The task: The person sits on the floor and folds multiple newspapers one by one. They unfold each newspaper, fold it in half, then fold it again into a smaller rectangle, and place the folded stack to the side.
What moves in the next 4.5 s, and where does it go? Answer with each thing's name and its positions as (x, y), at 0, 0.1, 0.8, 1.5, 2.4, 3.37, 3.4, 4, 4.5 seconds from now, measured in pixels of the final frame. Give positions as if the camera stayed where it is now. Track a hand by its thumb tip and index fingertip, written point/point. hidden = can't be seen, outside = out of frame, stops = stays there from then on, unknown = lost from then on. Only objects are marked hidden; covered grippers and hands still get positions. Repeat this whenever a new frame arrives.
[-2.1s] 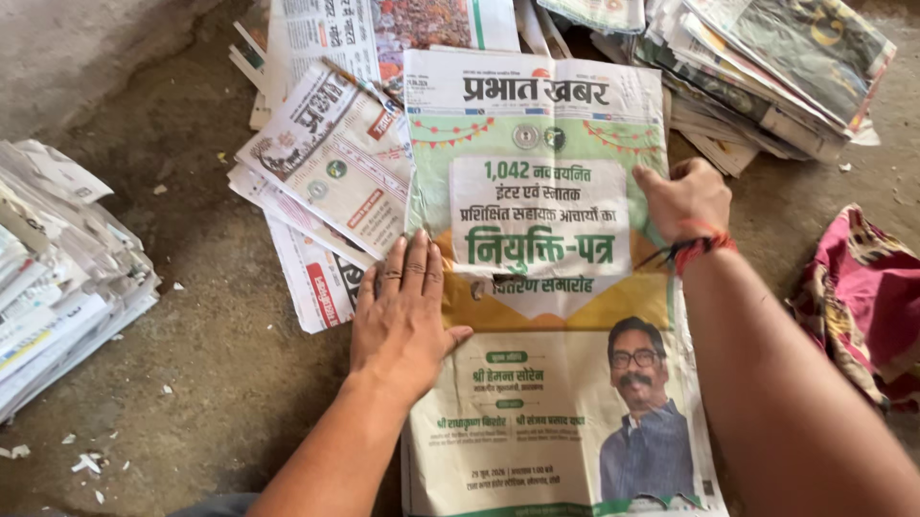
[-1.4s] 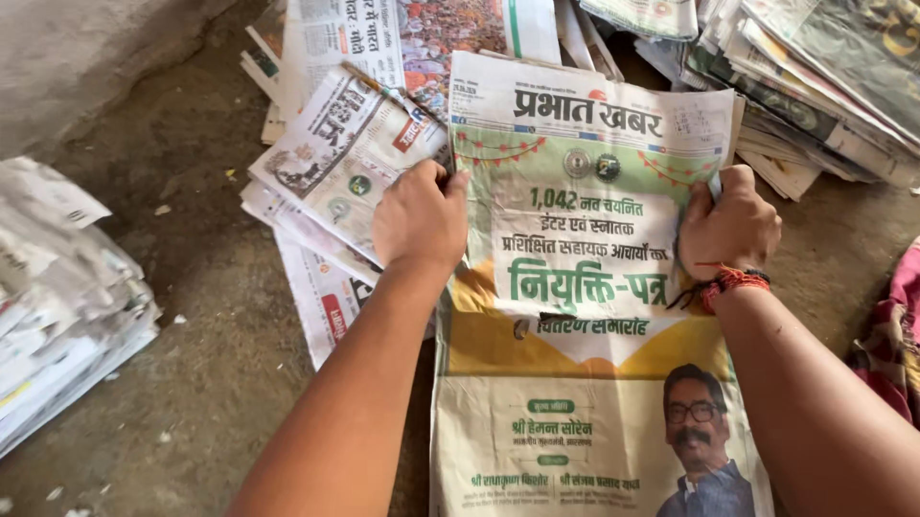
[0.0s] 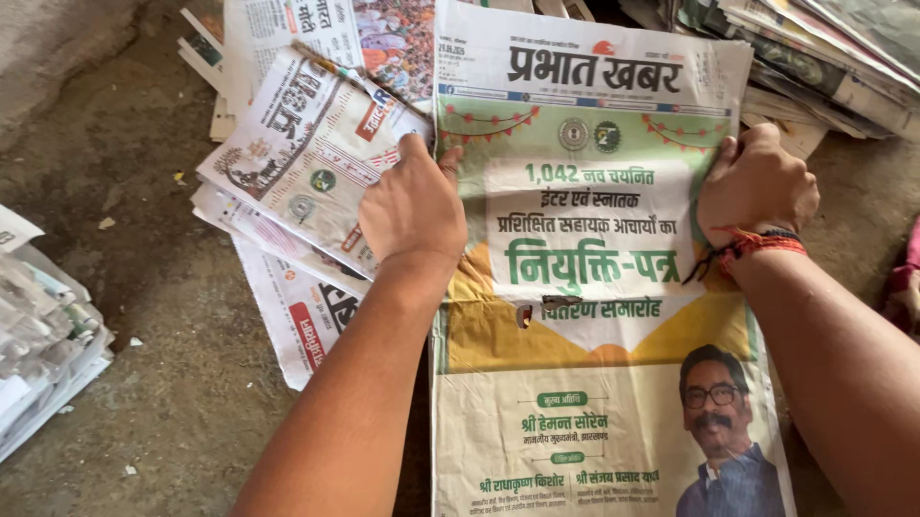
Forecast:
Hindi newspaper with green front-page advertisement: (597, 294) (596, 296) (567, 277) (547, 281) (537, 270) (538, 290) (540, 292) (562, 288) (605, 275)
left hand: (451, 151)/(420, 166) (448, 153)/(427, 171) (413, 142)/(414, 160) (398, 155)/(387, 157) (431, 222)/(383, 164) (419, 251)/(385, 180) (422, 256)/(389, 183) (535, 378)/(495, 286) (638, 364)/(578, 281)
right hand: (729, 142)/(742, 152) (729, 141)/(743, 153) (481, 119)/(487, 50) (459, 142)/(447, 119) (392, 143)/(377, 80) (641, 228)/(676, 166) (634, 245)/(673, 184) (697, 406)/(767, 375) (715, 364)/(717, 370)

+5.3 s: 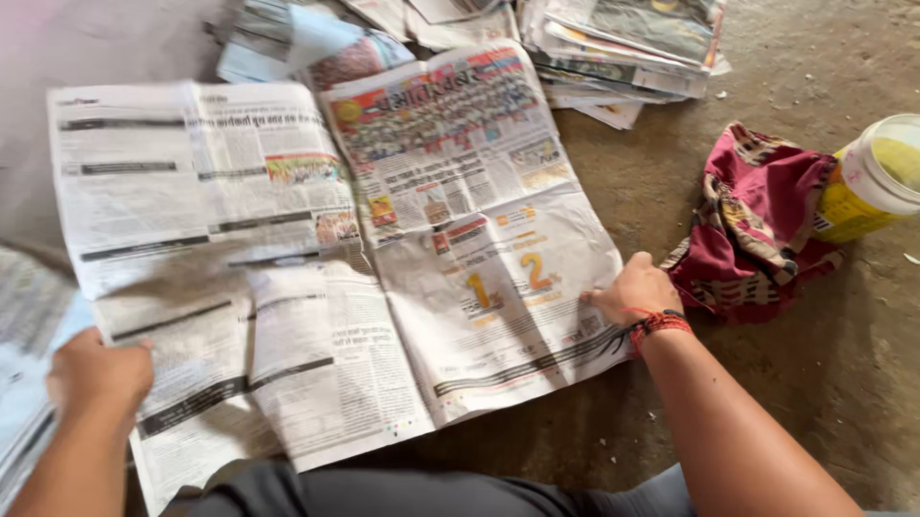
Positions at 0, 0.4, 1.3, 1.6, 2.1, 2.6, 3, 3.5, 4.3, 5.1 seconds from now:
Hindi newspaper with green front-page advertisement: (367, 258) (377, 290) (372, 271) (369, 267) (371, 260) (371, 251) (364, 252) (366, 257) (371, 258) (389, 262)
left hand: (152, 339)/(127, 340) (414, 366)/(380, 306) (389, 206)/(361, 175) (358, 195)/(328, 181) (362, 184)/(356, 190) (363, 168)/(367, 166) (343, 183)/(342, 144) (344, 175)/(343, 143) (364, 182)/(355, 150) (397, 249)/(375, 197)
right hand: (585, 295)/(644, 270) (604, 294)/(631, 256) (458, 361)/(456, 299) (458, 360)/(457, 296) (400, 246)/(399, 223) (375, 225)/(368, 188) (372, 230)/(358, 199) (374, 220)/(368, 206) (405, 294)/(390, 262) (433, 265)/(441, 215)

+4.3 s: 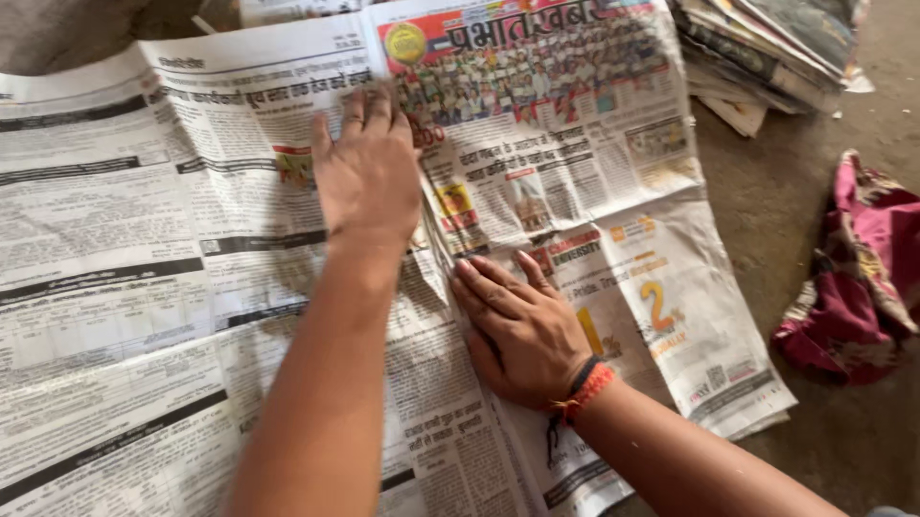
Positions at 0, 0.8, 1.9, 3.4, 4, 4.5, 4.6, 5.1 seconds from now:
Hindi newspaper with green front-page advertisement: (417, 266) (431, 269) (439, 307) (428, 310) (427, 293) (418, 347) (402, 353) (410, 330)
left hand: (410, 152)/(399, 101) (447, 254)/(418, 174) (500, 345)/(488, 315) (578, 390)/(516, 380) (566, 390)/(511, 356) (580, 331)/(578, 332) (548, 328)/(546, 323) (491, 333)/(468, 317)
right hand: (473, 330)/(453, 281) (491, 281)/(506, 215) (709, 343)/(716, 318) (680, 321)/(685, 303) (692, 295)/(701, 285) (609, 391)/(605, 385) (590, 410)/(593, 407) (703, 281)/(696, 270)

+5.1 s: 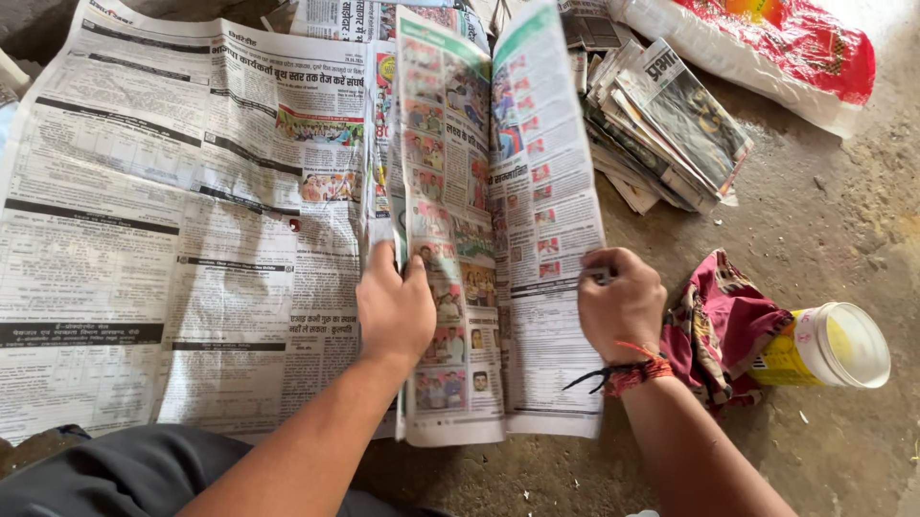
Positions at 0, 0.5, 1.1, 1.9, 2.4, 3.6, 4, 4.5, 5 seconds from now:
Hindi newspaper with green front-page advertisement: (359, 237) (341, 250) (355, 254) (510, 276) (533, 255) (590, 276) (595, 239) (538, 178) (555, 237)
left hand: (417, 255)/(406, 246) (456, 258)/(451, 284) (544, 236)/(546, 223) (425, 253)/(413, 246) (496, 205)/(467, 217) (733, 96)/(721, 59) (880, 14)/outside (540, 37)/(536, 6) (442, 34)/(430, 25)
right hand: (588, 269)/(585, 261) (493, 322)/(471, 261) (576, 257)/(549, 273) (624, 268)/(632, 283) (622, 266)/(614, 269) (646, 235)/(617, 226) (642, 213)/(611, 205) (665, 197)/(623, 182) (732, 195)/(675, 176)

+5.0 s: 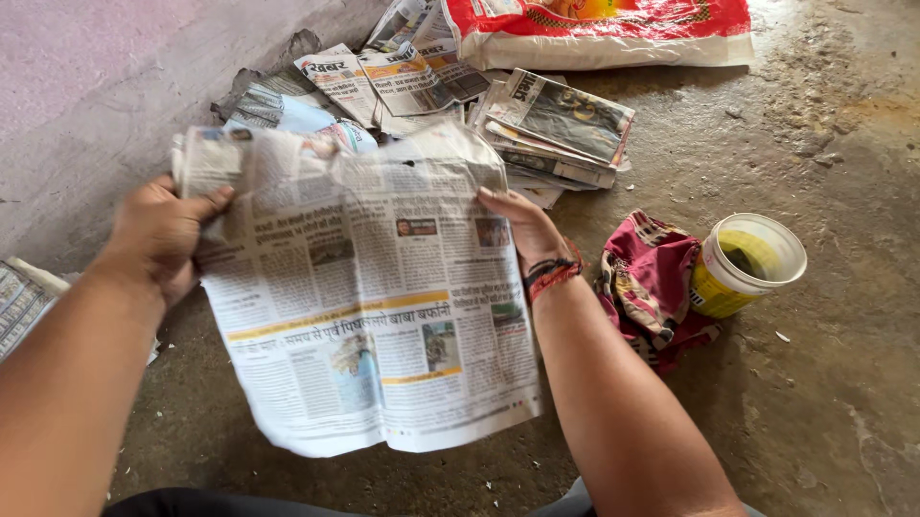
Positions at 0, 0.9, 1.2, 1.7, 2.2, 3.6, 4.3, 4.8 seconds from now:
Hindi newspaper with green front-page advertisement: (374, 273) (349, 295) (273, 231) (265, 165) (119, 211) (404, 321) (409, 314) (417, 320)
left hand: (226, 187)/(225, 184) (216, 219)/(215, 207) (184, 67)/(186, 49) (250, 64)/(266, 60) (262, 125)/(281, 135) (309, 313)/(305, 302) (311, 291)/(301, 297) (319, 315)/(318, 297)
right hand: (478, 190)/(451, 191) (443, 188)/(426, 205) (452, 169)/(414, 199) (455, 179)/(420, 194) (342, 216)/(275, 256) (479, 308)/(480, 311) (497, 229)/(489, 247) (489, 254)/(486, 260)

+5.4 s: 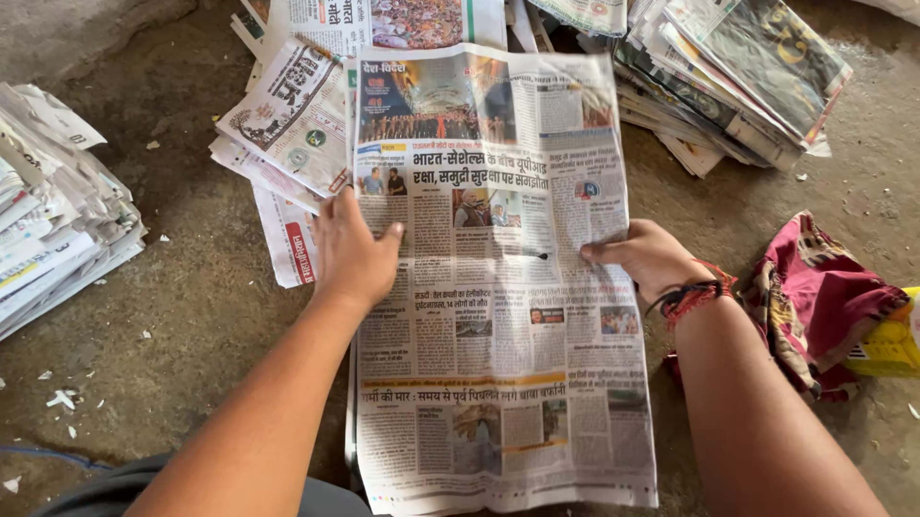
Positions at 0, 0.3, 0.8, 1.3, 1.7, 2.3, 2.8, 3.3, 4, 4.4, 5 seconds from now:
Hindi newspaper with green front-page advertisement: (496, 273) (502, 250) (526, 235) (556, 250) (599, 319) (532, 294) (534, 300) (534, 303) (514, 304) (516, 314) (517, 319)
left hand: (397, 226)/(347, 184) (383, 201)/(353, 194) (405, 188)/(368, 149) (382, 186)/(411, 127) (362, 231)/(372, 206) (467, 227)/(451, 166) (517, 313)/(506, 234) (517, 312)/(496, 221) (485, 266)/(470, 196) (470, 244)/(442, 199) (461, 225)/(439, 223)
right hand: (588, 254)/(583, 248) (603, 219)/(594, 198) (662, 173)/(648, 166) (790, 234)/(789, 194) outside/(905, 202) (659, 174)/(665, 142) (536, 246)/(557, 194) (558, 243)/(580, 194) (588, 263)/(609, 208) (588, 257)/(597, 211) (507, 266)/(527, 208)

